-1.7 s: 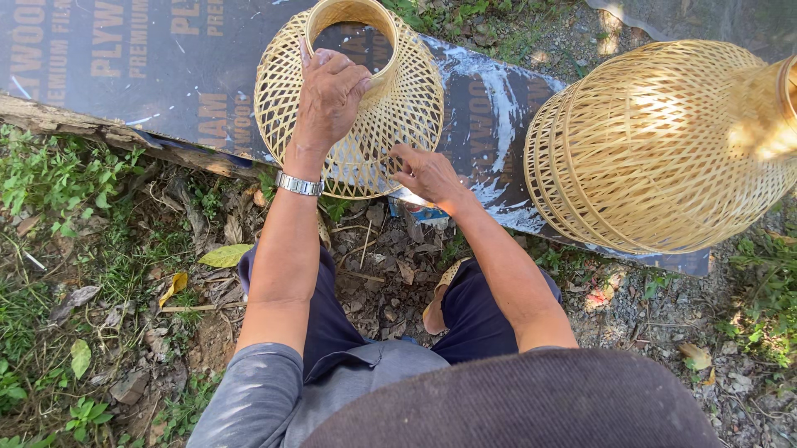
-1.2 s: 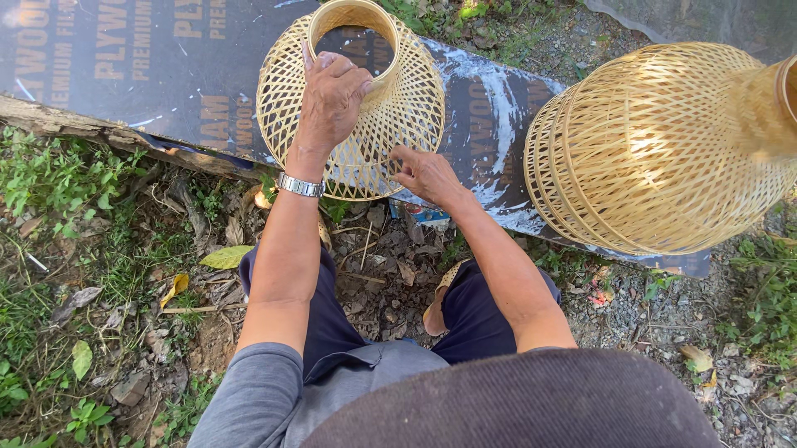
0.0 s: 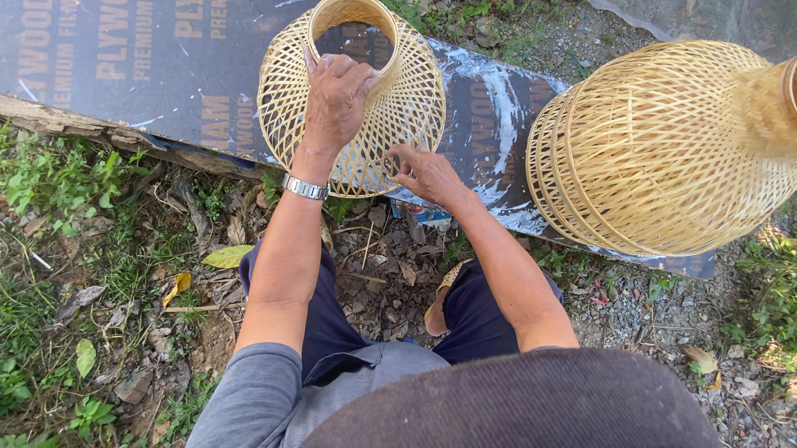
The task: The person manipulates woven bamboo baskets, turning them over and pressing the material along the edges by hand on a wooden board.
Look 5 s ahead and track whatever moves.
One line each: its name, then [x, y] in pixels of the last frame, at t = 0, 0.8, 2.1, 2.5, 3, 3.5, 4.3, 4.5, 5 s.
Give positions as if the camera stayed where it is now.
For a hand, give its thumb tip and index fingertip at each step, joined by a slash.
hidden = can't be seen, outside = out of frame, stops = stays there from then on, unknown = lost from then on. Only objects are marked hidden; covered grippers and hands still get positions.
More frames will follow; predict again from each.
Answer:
right hand: [397, 180]/[394, 154] [405, 176]/[404, 156] [397, 178]/[397, 157] [403, 172]/[399, 157] [389, 175]/[398, 158] [409, 158]/[417, 150] [382, 172]/[381, 164] stops

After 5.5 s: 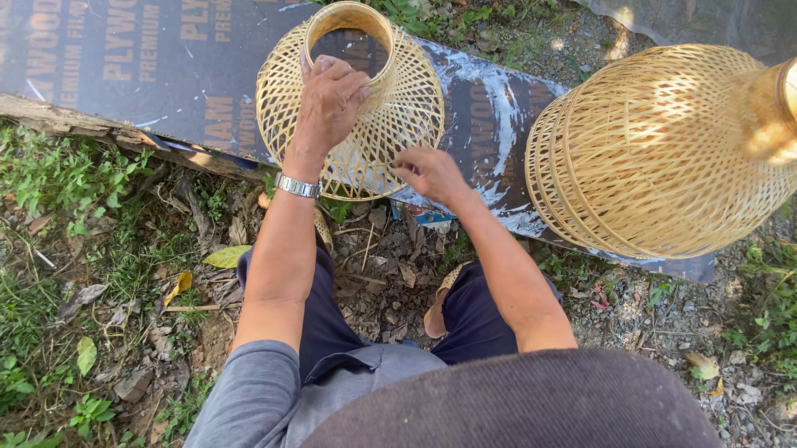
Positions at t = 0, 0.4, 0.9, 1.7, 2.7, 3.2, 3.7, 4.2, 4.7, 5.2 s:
left hand: [371, 92]/[367, 84] [371, 92]/[369, 85] [374, 99]/[375, 88] [368, 89]/[366, 79] [359, 90]/[355, 79] [358, 89]/[355, 81] [355, 90]/[356, 81] [359, 96]/[359, 70] [310, 93]/[284, 48] [347, 89]/[352, 74]
right hand: [396, 171]/[397, 161] [366, 184]/[365, 162] [361, 192]/[357, 168] [414, 167]/[412, 151] [385, 184]/[381, 163] [382, 189]/[377, 167] [394, 177]/[394, 158] [410, 173]/[412, 146] [449, 163]/[456, 149] [447, 177]/[454, 162]

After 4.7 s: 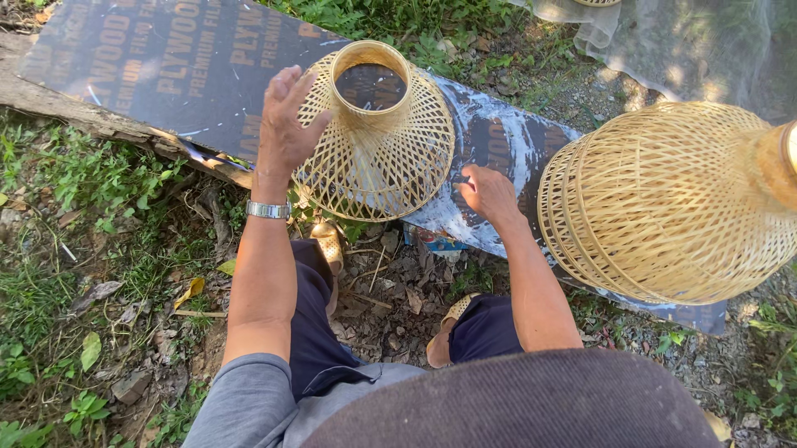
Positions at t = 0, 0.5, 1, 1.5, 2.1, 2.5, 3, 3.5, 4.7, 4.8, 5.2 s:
woven bamboo basket with a neck: [372, 131] [369, 125] [199, 41] [98, 39] [140, 51] stops
woven bamboo basket with a neck: [700, 199] [700, 199] [700, 199] [700, 199] [700, 199] [700, 199] hidden hidden [404, 133] [419, 135] [432, 119]
left hand: [334, 114]/[314, 74] [367, 113]/[374, 99] outside [122, 29]/outside [410, 181]/[414, 143] [416, 193]/[421, 163] [408, 192]/[413, 165] [404, 186]/[409, 159] [374, 132]/[385, 98] [389, 126]/[393, 93] [443, 125]/[456, 89]
right hand: [458, 188]/[465, 175] [456, 201]/[463, 187] [477, 229]/[482, 213] [476, 246]/[481, 231] [609, 152]/[628, 127] [617, 123]/[635, 101] unknown

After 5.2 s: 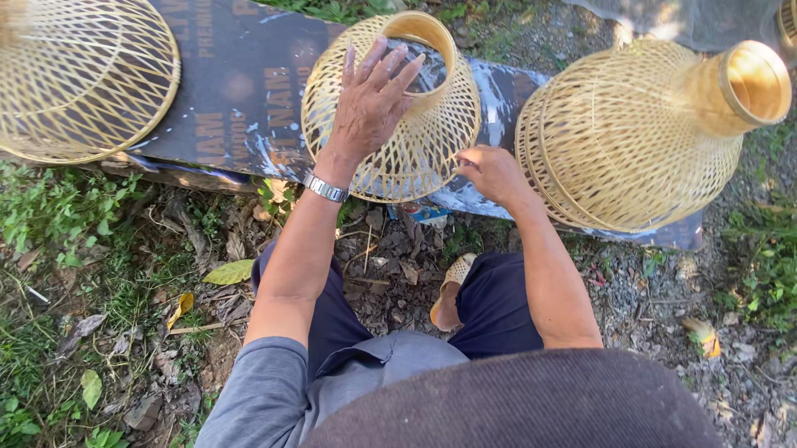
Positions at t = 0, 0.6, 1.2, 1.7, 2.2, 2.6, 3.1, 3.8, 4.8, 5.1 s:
woven bamboo basket with a neck: [394, 107] [388, 92] [386, 94] [386, 94] [386, 91] [381, 97] [370, 108] [364, 109] [382, 95] [382, 93]
left hand: [408, 102]/[416, 61] [404, 88]/[399, 75] [396, 81]/[394, 79] [398, 81]/[396, 77] [396, 82]/[395, 76] [399, 87]/[399, 83] [276, 42]/[257, 11] [281, 63]/[291, 49] outside outside
right hand: [459, 173]/[460, 156] [421, 195]/[416, 166] [406, 190]/[401, 161] [406, 190]/[402, 163] [407, 190]/[402, 162] [436, 140]/[440, 120] [458, 93]/[465, 68] [433, 83]/[446, 46] [388, 71]/[394, 32] [388, 72]/[395, 31]

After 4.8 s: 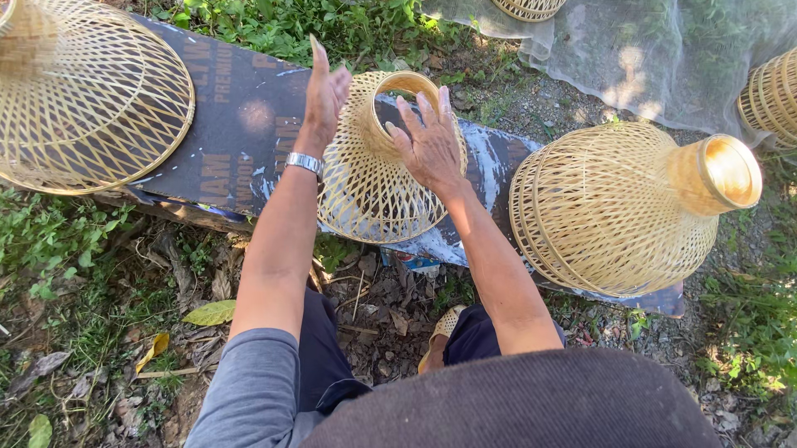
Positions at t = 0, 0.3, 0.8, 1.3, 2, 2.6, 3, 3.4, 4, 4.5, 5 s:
left hand: [316, 55]/[319, 51] [342, 45]/[340, 39] [337, 53]/[331, 39] [379, 92]/[372, 70] [377, 91]/[387, 87] [379, 94]/[388, 98] [331, 108]/[333, 116] [347, 122]/[342, 95] [342, 36]/[331, 14] [318, 103]/[314, 92] [332, 132]/[308, 113]
right hand: [393, 133]/[401, 99] [393, 133]/[402, 99] [394, 131]/[403, 96] [505, 110]/[487, 91] [496, 143]/[473, 128] [486, 77]/[442, 87] [484, 130]/[458, 141] [457, 176]/[450, 172] [469, 183]/[463, 180] [454, 189]/[461, 172] [441, 203]/[445, 173]

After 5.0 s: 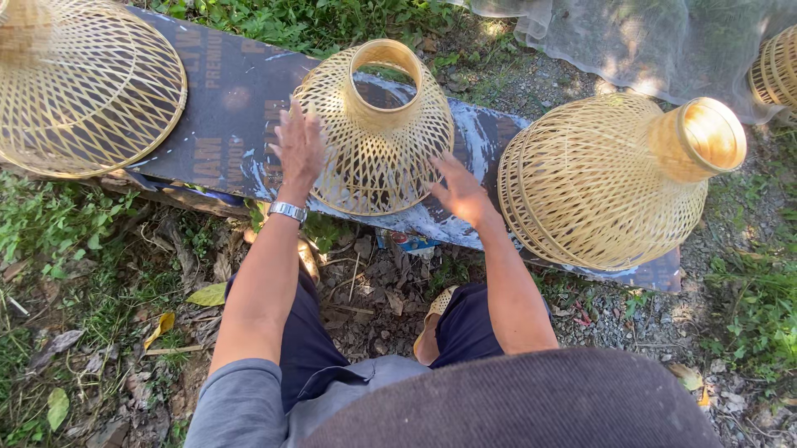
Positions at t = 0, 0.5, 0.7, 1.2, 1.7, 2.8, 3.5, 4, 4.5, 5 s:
woven bamboo basket with a neck: [372, 126] [369, 119] [368, 123] [355, 123] stops
left hand: [318, 116]/[294, 97] [383, 111]/[387, 98] [370, 116]/[374, 102] [382, 108]/[383, 99] [382, 111]/[385, 103] [381, 112]/[380, 110] [382, 111]/[383, 106] [370, 115]/[374, 108] [376, 118]/[385, 106] [371, 109]/[367, 109]
right hand: [431, 187]/[436, 157] [418, 209]/[415, 192] [393, 220]/[389, 199] [375, 200]/[375, 190] [378, 199]/[373, 193] [384, 193]/[387, 187] [383, 196]/[388, 192] [359, 214]/[358, 194] [352, 218]/[352, 192] [383, 207]/[388, 184]

